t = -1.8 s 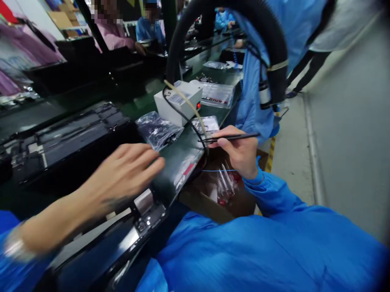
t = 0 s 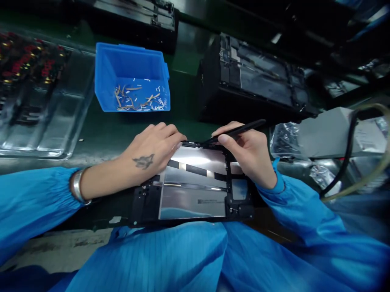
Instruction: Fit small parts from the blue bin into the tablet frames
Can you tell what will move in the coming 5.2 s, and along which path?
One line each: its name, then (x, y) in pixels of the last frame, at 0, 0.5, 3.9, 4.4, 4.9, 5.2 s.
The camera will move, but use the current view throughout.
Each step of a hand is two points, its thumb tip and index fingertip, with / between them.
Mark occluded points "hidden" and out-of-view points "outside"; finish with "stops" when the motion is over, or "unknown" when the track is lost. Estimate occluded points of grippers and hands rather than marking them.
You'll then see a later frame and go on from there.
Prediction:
black tweezers: (235, 131) (234, 131) hidden (231, 122) (230, 126) (219, 136)
black tablet frame with silver panel: (194, 183) (193, 183) (202, 197) stops
thin black flex cable: hidden hidden (23, 78) (198, 127) (195, 117) (197, 121)
left hand: (179, 143)/(182, 143) (179, 143)/(183, 143) (0, 49)/(8, 44) (196, 177)/(202, 169) (195, 148)/(199, 148) (189, 132)/(187, 135)

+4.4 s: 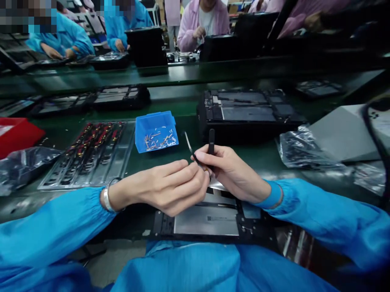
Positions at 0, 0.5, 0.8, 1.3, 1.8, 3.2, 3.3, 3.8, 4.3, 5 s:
black tweezers: (211, 146) (212, 148) (209, 156) (208, 154) (209, 152) (221, 139) (224, 134) (227, 139) (223, 144) (229, 139)
thin black flex cable: (193, 152) (188, 148) (191, 149) (191, 155) (195, 150) (201, 141) (202, 142) (203, 147) (194, 164) (204, 145)
left hand: (198, 187)/(203, 182) (190, 166)/(194, 165) (186, 156)/(187, 158) (176, 142)/(173, 147) (189, 154)/(187, 157) (203, 154)/(198, 144) (202, 144)/(200, 136) (201, 139)/(200, 143) (159, 143)/(161, 143) (202, 151)/(189, 156)
right hand: (194, 156)/(196, 161) (192, 160)/(195, 160) (195, 160)/(190, 161) (196, 158)/(195, 162) (196, 156)/(196, 162) (202, 144)/(203, 147) (202, 143)/(205, 147) (204, 146)/(205, 151) (199, 153)/(203, 158) (205, 143)/(209, 150)

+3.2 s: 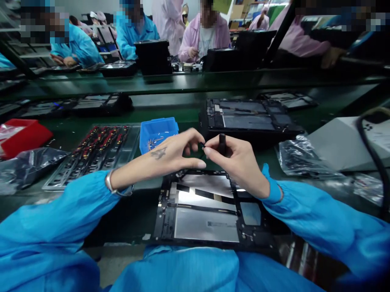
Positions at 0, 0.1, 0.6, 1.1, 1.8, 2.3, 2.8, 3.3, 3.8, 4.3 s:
black tweezers: (222, 145) (225, 141) (228, 145) (224, 150) (230, 145) (227, 154) (238, 181) (237, 176) (237, 177) (241, 174)
black tablet frame with silver panel: (208, 211) (208, 211) (208, 211) (208, 211) (208, 211) (208, 211) (207, 203) stops
thin black flex cable: (203, 147) (204, 148) (204, 152) (197, 167) (205, 150) (200, 149) (214, 184) (216, 180) stops
left hand: (205, 159)/(200, 149) (204, 150)/(202, 141) (203, 145)/(202, 148) (162, 147)/(164, 147) (203, 156)/(191, 160) (202, 149)/(198, 166) (188, 170)/(192, 161) (196, 185)/(204, 177) (197, 184)/(205, 181) (197, 180)/(206, 177)
right hand: (204, 149)/(204, 152) (204, 148)/(206, 152) (206, 151)/(207, 156) (201, 158)/(205, 163) (207, 148)/(210, 155) (205, 154)/(209, 159) (230, 182)/(229, 185) (230, 179)/(231, 183) stops

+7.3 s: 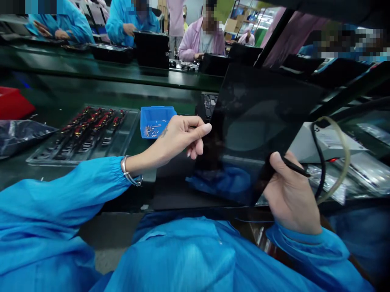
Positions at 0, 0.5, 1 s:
black tweezers: (295, 167) (272, 164) (280, 185)
black tablet frame with silver panel: (253, 138) (230, 154) (194, 173)
left hand: (223, 125)/(203, 139) (206, 131)/(196, 144) (203, 135)/(201, 128)
right hand: (272, 151)/(276, 147) (254, 154)/(248, 147) (233, 197)/(225, 182)

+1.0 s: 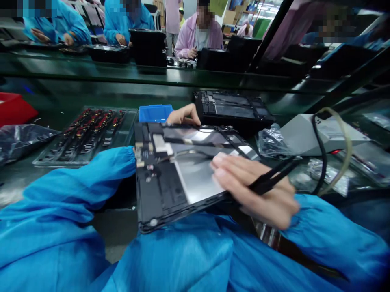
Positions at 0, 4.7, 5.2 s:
black tweezers: (273, 177) (312, 156) (308, 156)
black tablet frame with silver panel: (192, 169) (220, 96) (220, 96)
right hand: (229, 190)/(220, 175) (298, 151)/(292, 153) (296, 150)/(291, 153)

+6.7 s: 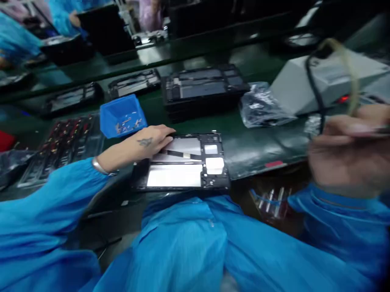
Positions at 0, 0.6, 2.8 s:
black tweezers: hidden (181, 124) (158, 122)
black tablet frame with silver panel: (182, 163) (175, 175) (157, 170)
left hand: (172, 138)/(176, 131) (158, 145)/(165, 146) (70, 121)/(75, 118)

